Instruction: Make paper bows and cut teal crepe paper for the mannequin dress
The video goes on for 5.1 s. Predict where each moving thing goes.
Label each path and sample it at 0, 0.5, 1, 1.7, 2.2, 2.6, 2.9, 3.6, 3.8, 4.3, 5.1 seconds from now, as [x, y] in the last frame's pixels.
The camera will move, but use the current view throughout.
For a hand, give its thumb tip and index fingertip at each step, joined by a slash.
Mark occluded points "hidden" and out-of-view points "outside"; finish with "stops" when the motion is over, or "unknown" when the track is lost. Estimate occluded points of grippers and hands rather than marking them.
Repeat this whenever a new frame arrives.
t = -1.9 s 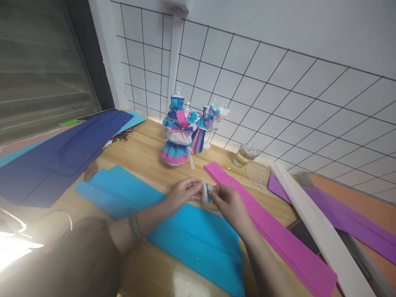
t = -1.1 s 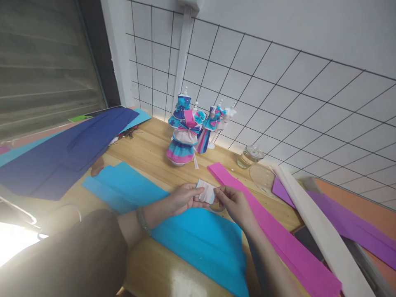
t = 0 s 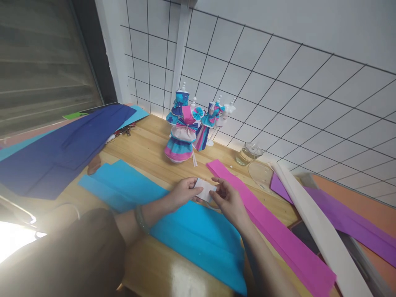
small white paper piece with teal trim: [205, 190] [206, 191] [203, 189] [205, 189] [204, 196] [206, 191] [206, 197] [201, 203] [205, 195] [206, 188] [211, 182]
left hand: [207, 189]/[208, 186] [206, 187]/[203, 186] [206, 186]/[204, 183] [205, 185]/[205, 184] [205, 183]/[205, 187] [206, 189]/[204, 186] [206, 194]/[205, 184] [205, 197]/[208, 181] [206, 192]/[206, 178] [203, 186]/[200, 171] [201, 177]/[207, 185]
right hand: [211, 191]/[212, 179] [213, 192]/[213, 179] [210, 191]/[212, 179] [214, 188]/[214, 178] [207, 193]/[207, 192] [209, 189]/[210, 191] [208, 192]/[205, 189] [206, 196]/[207, 200] [210, 189]/[209, 192] [212, 187]/[216, 195] [216, 184]/[219, 190]

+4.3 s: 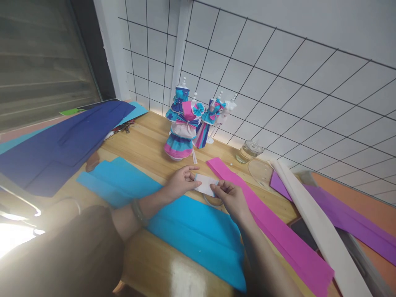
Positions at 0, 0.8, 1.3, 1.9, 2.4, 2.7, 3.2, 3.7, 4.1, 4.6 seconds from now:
small white paper piece with teal trim: [207, 185] [211, 179] [202, 181] [201, 181] [201, 182] [200, 181] [200, 182] [199, 179] stops
small black and yellow snips: hidden hidden [241, 207] [241, 207] [241, 207] [241, 207] [241, 207] [234, 195] [231, 190] [216, 185]
left hand: [203, 183]/[200, 169] [201, 175]/[207, 182] [203, 180]/[209, 182] [202, 180]/[206, 180] [201, 180]/[204, 179] [201, 180]/[203, 179] [201, 180]/[203, 179] [199, 177]/[200, 175] stops
right hand: [212, 185]/[216, 192] [216, 181]/[219, 187] [208, 184]/[210, 189] [207, 186]/[208, 180] [206, 186]/[210, 179] [204, 186]/[209, 179] [205, 187]/[209, 180] [216, 184]/[217, 179] [233, 193]/[233, 197] [219, 184]/[214, 192]

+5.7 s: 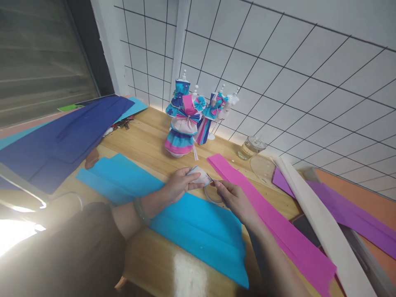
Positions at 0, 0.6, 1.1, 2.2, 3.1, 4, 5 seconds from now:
small white paper piece with teal trim: [200, 177] [201, 177] [201, 177] [204, 188] [204, 186] [207, 197] [206, 183]
small black and yellow snips: [213, 181] [214, 182] [224, 177] [213, 177] stops
left hand: [201, 174]/[203, 173] [201, 175]/[203, 173] [202, 176]/[204, 174] [208, 182]/[207, 184] [205, 178]/[205, 182] [209, 189]/[204, 195] [201, 167]/[215, 184]
right hand: [217, 182]/[217, 194] [217, 182]/[212, 190] [225, 178]/[221, 182] [209, 188]/[207, 191] [206, 193]/[206, 193] [214, 185]/[212, 188] [215, 190]/[208, 187]

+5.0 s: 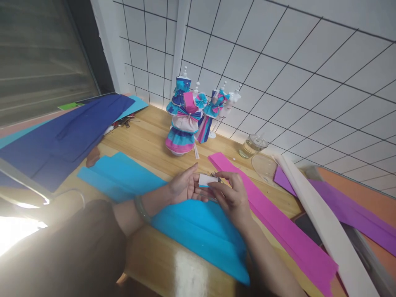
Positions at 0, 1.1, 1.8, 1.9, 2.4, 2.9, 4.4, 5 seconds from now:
small white paper piece with teal trim: [207, 181] [205, 176] [203, 180] [203, 179] [202, 179] [204, 180] [203, 181] [199, 177]
left hand: [202, 165]/[216, 183] [209, 181]/[211, 174] [208, 178]/[210, 178] [208, 178]/[209, 178] [208, 177]/[208, 178] [208, 180]/[211, 177] [206, 174]/[207, 177] [201, 168]/[203, 171]
right hand: [216, 188]/[209, 185] [213, 183]/[214, 179] [210, 185]/[212, 180] [210, 185]/[212, 180] [209, 185]/[213, 181] [210, 185]/[213, 181] [210, 186]/[211, 182] [206, 190]/[210, 182]

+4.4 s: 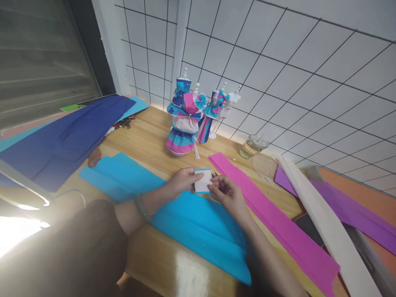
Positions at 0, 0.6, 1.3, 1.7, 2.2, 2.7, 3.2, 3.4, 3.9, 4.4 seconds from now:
left hand: [206, 174]/[207, 177] [201, 168]/[203, 171] [204, 173]/[206, 176] [200, 171]/[204, 176] [200, 170]/[204, 176] [207, 179]/[206, 178] [211, 184]/[211, 178] stops
right hand: [210, 186]/[211, 182] [206, 190]/[210, 182] [210, 189]/[208, 178] [208, 189]/[206, 182] [208, 189]/[208, 182] [206, 190]/[208, 182] [212, 183]/[209, 184] [213, 183]/[212, 189] [214, 181]/[216, 192] [212, 182]/[211, 188]

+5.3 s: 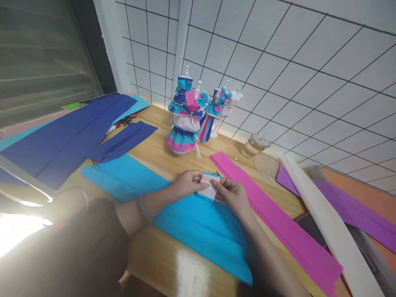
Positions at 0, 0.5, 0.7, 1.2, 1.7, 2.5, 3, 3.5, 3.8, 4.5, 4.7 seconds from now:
left hand: [212, 187]/[211, 182] [213, 190]/[214, 180] [213, 190]/[214, 180] [212, 184]/[212, 176] [207, 176]/[202, 162] [209, 181]/[208, 182] [211, 182]/[208, 184] [210, 181]/[208, 183] [210, 181]/[209, 182] [207, 173]/[208, 180] [211, 178]/[208, 184]
right hand: [215, 181]/[215, 189] [215, 181]/[214, 187] [215, 181]/[215, 188] [210, 184]/[211, 175] [212, 183]/[220, 166] [224, 174]/[216, 173] [215, 183]/[212, 182] [216, 183]/[213, 181] [218, 183]/[216, 183] stops

